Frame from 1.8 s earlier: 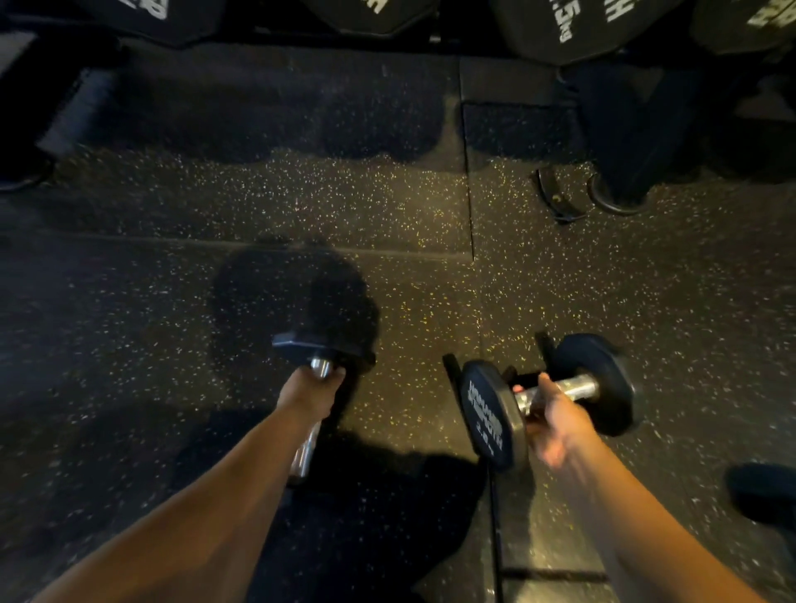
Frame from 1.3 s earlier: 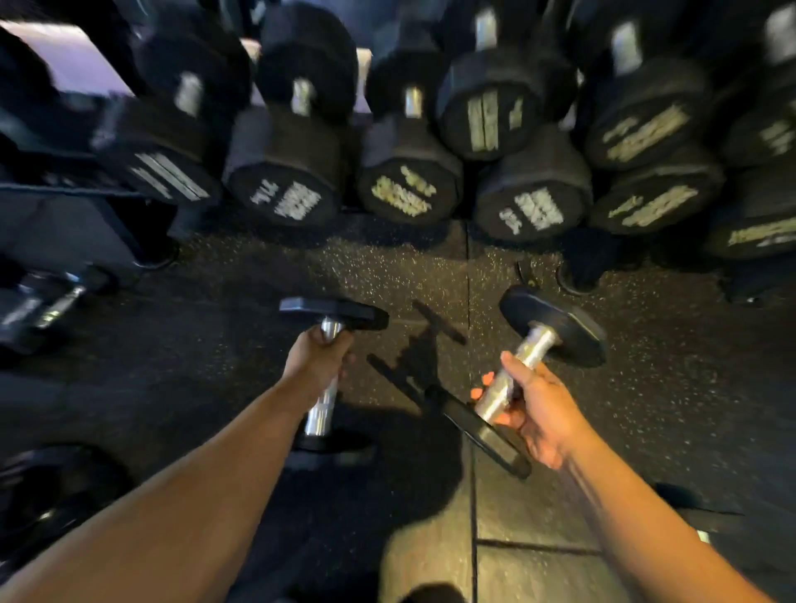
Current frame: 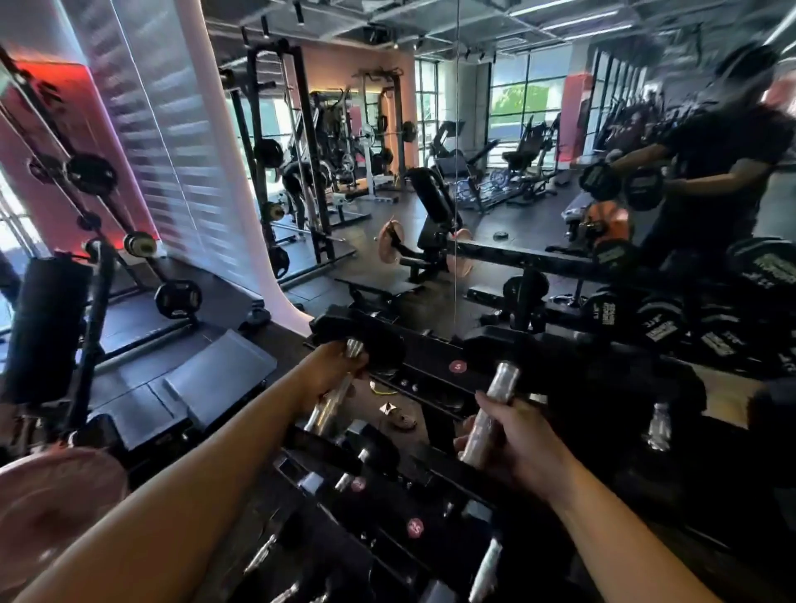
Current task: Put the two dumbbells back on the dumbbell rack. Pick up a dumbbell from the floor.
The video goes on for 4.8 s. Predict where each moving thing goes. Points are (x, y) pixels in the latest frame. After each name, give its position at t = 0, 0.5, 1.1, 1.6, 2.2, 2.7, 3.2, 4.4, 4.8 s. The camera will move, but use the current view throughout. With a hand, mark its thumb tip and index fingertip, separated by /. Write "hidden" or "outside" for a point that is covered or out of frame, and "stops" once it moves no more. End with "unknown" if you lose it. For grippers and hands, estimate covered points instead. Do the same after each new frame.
black dumbbell with thin heads and chrome handle: (338, 389) (326, 308) (339, 308) stops
black dumbbell with thin heads and chrome handle: (490, 414) (402, 327) (395, 323) (395, 329) (392, 330) (392, 331) (391, 329) (398, 309) (398, 309)
left hand: (365, 360)/(363, 363) (348, 296)/(344, 299) (356, 298)/(352, 303) (364, 308)/(361, 309) (360, 309)/(355, 312) (359, 305)/(354, 310) (361, 309)/(354, 310) (512, 285)/(519, 288) outside
right hand: (473, 394)/(469, 413) (394, 318)/(400, 324) (390, 316)/(392, 323) (388, 321)/(394, 330) (386, 325)/(389, 329) (386, 325)/(389, 331) (384, 322)/(390, 328) (581, 313)/(567, 311) outside

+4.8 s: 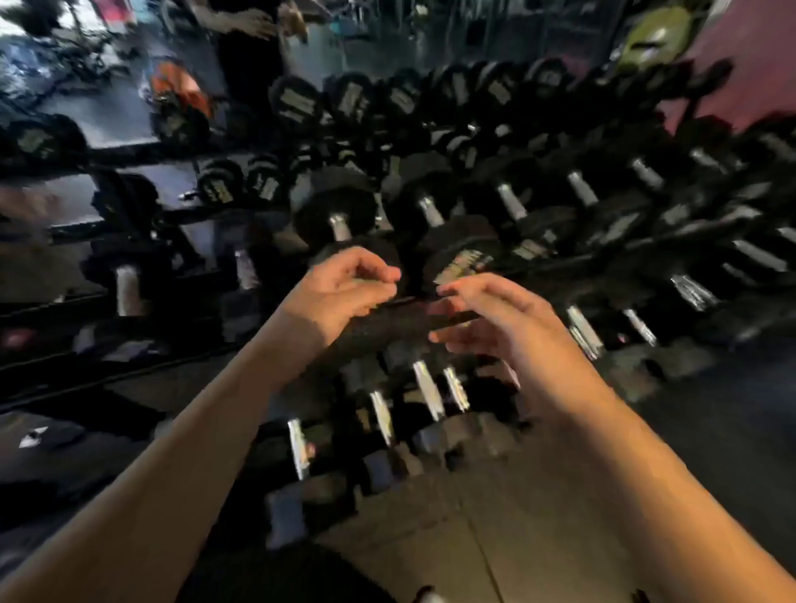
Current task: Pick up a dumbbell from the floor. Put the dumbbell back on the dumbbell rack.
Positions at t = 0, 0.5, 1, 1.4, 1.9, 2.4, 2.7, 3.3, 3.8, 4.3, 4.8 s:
black dumbbell with thick heads and chrome handle: hidden outside outside outside outside outside (572, 368) outside outside outside outside
left hand: (391, 300)/(387, 290) outside outside outside outside/(752, 598) outside (508, 371)/(451, 297) outside outside outside outside
right hand: (465, 292)/(446, 298) outside outside outside outside outside (661, 356)/(663, 305) outside/(3, 165) outside outside outside

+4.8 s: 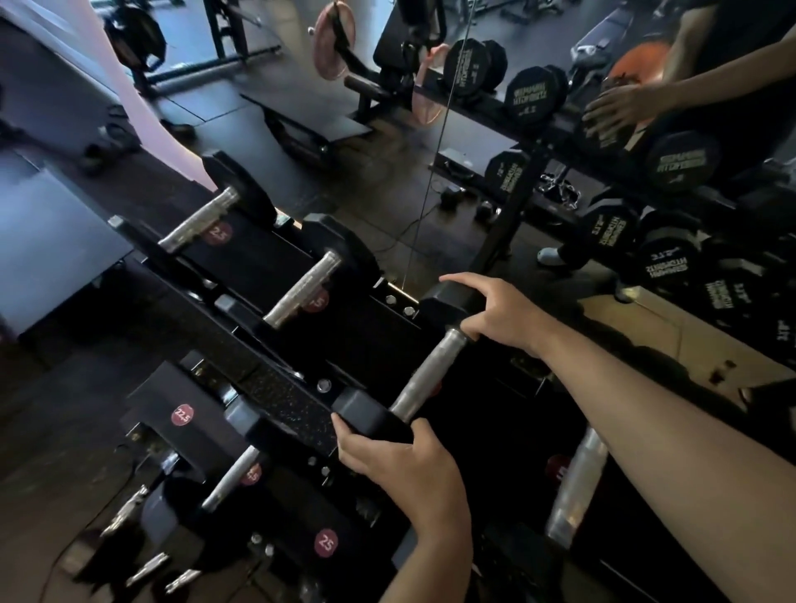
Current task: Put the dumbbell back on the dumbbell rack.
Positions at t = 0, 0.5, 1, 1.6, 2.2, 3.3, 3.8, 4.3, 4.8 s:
left hand: (415, 416)/(334, 403) (392, 393)/(316, 393) (175, 274)/(106, 302) (148, 205)/(108, 214) (157, 212)/(114, 219) (260, 294)/(221, 293) (287, 306)/(240, 333) (398, 394)/(335, 388) (399, 407)/(341, 400)
right hand: (471, 332)/(440, 284) (417, 310)/(415, 263) (279, 247)/(277, 191) (227, 183)/(230, 153) (228, 181)/(231, 148) (330, 244)/(338, 227) (375, 254)/(388, 224) (468, 325)/(475, 289) (465, 322)/(469, 285)

